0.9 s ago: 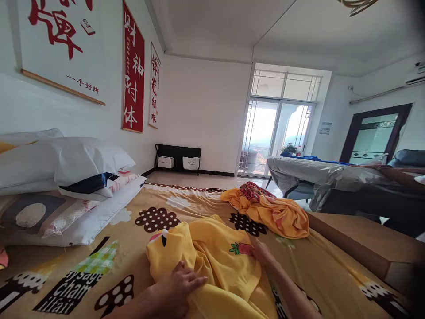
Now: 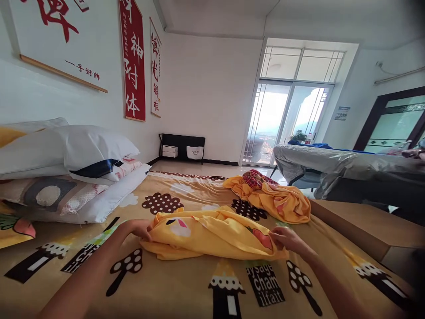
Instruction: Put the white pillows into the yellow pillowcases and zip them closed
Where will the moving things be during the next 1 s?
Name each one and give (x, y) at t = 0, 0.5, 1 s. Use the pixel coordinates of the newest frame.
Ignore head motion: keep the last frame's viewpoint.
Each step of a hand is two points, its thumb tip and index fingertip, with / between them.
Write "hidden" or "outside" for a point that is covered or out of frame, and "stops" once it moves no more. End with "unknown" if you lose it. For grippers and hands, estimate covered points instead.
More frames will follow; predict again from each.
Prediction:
right hand: (267, 230)/(272, 235) (237, 254)/(229, 245) (242, 235)/(238, 233)

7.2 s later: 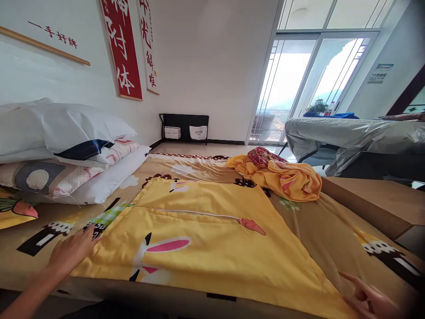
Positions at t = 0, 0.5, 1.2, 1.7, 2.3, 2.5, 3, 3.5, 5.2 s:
yellow pillowcase with rabbit and carrot print: (203, 232) (212, 232) (199, 232) (201, 232) (205, 229) (207, 229) (204, 231) (203, 229) (195, 230)
left hand: (102, 236)/(93, 236) (193, 199)/(193, 190) (139, 211)/(134, 205) (138, 211)/(133, 206) (159, 211)/(157, 212) (171, 217)/(173, 212) (135, 237)/(142, 222) unknown
right hand: (342, 282)/(334, 271) (192, 225)/(195, 211) (287, 261)/(292, 247) (157, 258)/(165, 238) (120, 311)/(110, 311) (153, 251)/(146, 245) (242, 270)/(245, 248) (242, 237)/(237, 222) (254, 195)/(255, 193)

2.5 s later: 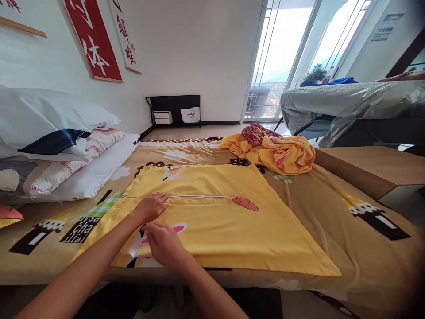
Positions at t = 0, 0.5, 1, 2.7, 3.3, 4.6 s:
yellow pillowcase with rabbit and carrot print: (203, 211) (199, 212) (198, 211) (192, 212) (181, 208) (192, 207)
left hand: (165, 204)/(167, 199) (130, 226)/(137, 211) unknown
right hand: (147, 238)/(140, 234) (236, 243)/(239, 224) (235, 215)/(231, 201) (248, 174)/(249, 171) (170, 179)/(171, 173) (249, 184)/(249, 175)

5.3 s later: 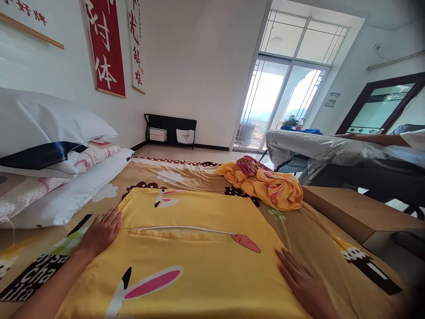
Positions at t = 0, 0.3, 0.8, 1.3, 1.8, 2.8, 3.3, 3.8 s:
yellow pillowcase with rabbit and carrot print: (189, 248) (189, 247) (187, 245) (186, 245) (179, 234) (182, 237) stops
left hand: (120, 223)/(122, 214) (124, 265)/(135, 245) (134, 284)/(150, 260) (116, 272)/(137, 246) (199, 259)/(202, 241) (203, 280)/(204, 268) (207, 276)/(213, 263) unknown
right hand: (281, 269)/(276, 251) (289, 278)/(281, 267) (196, 278)/(196, 252) (262, 274)/(259, 266) (196, 231)/(187, 230) (190, 209)/(185, 208) (188, 210)/(185, 213) (188, 219)/(186, 215)

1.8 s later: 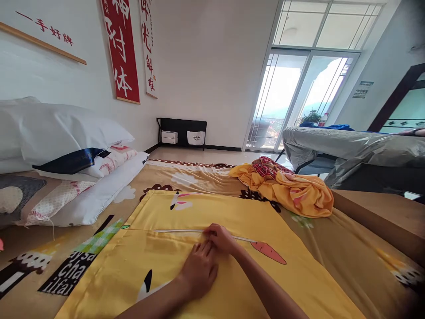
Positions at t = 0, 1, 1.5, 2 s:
left hand: (218, 267)/(220, 248) (223, 291)/(223, 277) (227, 286)/(232, 273) unknown
right hand: (213, 237)/(204, 235) (205, 214)/(200, 212) (203, 214)/(200, 217) (204, 224)/(201, 219)

